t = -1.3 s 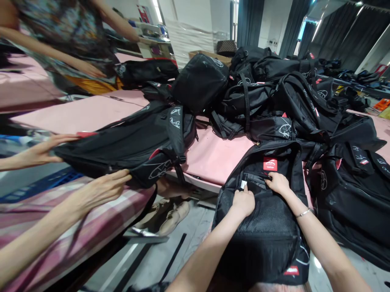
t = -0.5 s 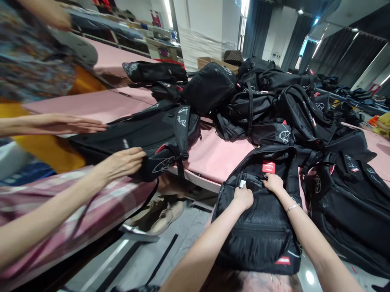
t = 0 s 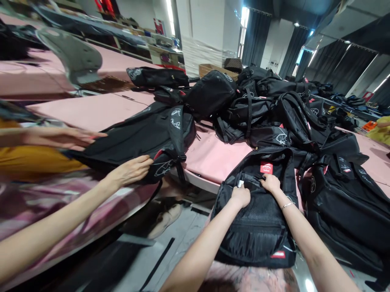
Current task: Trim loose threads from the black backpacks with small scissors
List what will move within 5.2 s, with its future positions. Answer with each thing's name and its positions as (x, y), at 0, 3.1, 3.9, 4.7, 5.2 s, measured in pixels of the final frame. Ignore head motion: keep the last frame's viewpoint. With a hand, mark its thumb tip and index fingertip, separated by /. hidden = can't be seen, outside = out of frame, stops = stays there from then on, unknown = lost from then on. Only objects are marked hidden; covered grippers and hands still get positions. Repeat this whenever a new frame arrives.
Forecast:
black backpack with white print: (257, 211) (268, 201) (266, 201) (266, 201) (268, 203)
small scissors with red ribbon: hidden (315, 215) (337, 184) (314, 193) (295, 172)
left hand: (251, 196)/(247, 193) (259, 166)/(257, 164) (281, 183)/(278, 180) (279, 184)/(268, 171) (286, 192)/(279, 180)
right hand: (261, 180)/(263, 178) (316, 211)/(300, 195) (323, 187)/(316, 183) (303, 187)/(295, 182) (298, 174)/(292, 173)

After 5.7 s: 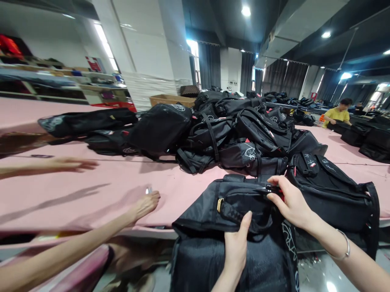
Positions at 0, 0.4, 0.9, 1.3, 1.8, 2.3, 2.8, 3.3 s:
black backpack with white print: (235, 243) (236, 243) (236, 244) (236, 246) (241, 241) (238, 251) (237, 255) (242, 255)
small scissors with red ribbon: (270, 190) (266, 194) (263, 194) (276, 216) (261, 255) (256, 250) (256, 252) (261, 235)
right hand: (269, 194)/(268, 184) (265, 196)/(265, 194) (263, 195)/(263, 194) (272, 212)/(265, 205) (258, 240)/(256, 236) (260, 241)/(255, 242) (257, 239)/(257, 242) (262, 226)/(252, 212)

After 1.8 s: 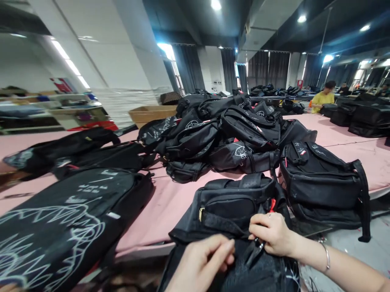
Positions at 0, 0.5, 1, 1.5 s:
black backpack with white print: (235, 242) (234, 251) (234, 254) (236, 255)
small scissors with red ribbon: (256, 250) (252, 246) (252, 248) (253, 232)
left hand: (236, 241)/(236, 255) (255, 192)/(253, 196) (200, 217)/(201, 222) (216, 235)/(225, 227)
right hand: (252, 236)/(251, 233) (255, 236)/(251, 238) (252, 235)/(253, 239) (254, 222)/(241, 212)

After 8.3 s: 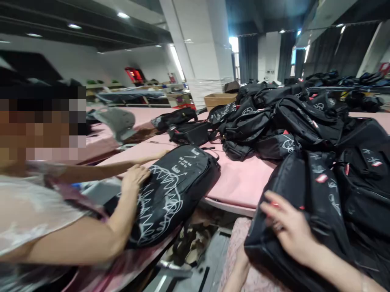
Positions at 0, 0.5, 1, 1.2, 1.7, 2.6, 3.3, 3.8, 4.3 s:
black backpack with white print: (296, 219) (284, 211) (288, 217) (280, 222) (271, 223) (274, 216) (272, 220) (294, 224) hidden
small scissors with red ribbon: hidden hidden (379, 280) (334, 250) (324, 229) (326, 245) (325, 253) hidden hidden
right hand: (282, 229)/(264, 212) outside (363, 272)/(359, 263) (333, 253)/(322, 250) (323, 236)/(321, 228) (325, 245)/(314, 234) (324, 253)/(315, 243) unknown

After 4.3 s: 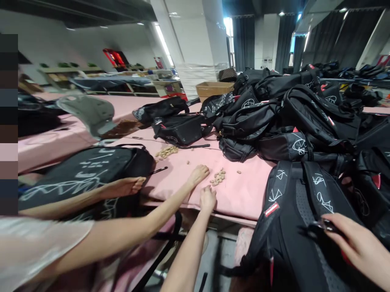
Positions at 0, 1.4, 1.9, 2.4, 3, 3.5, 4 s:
black backpack with white print: hidden hidden hidden (302, 208) (324, 244) stops
small scissors with red ribbon: hidden hidden hidden (302, 230) (311, 226) stops
peanut: hidden hidden (219, 192) (226, 190) (310, 272) outside outside
left hand: (215, 190)/(212, 187) (205, 178)/(198, 178) (202, 187)/(202, 188) (228, 188)/(227, 193) (309, 278)/(310, 284) outside outside

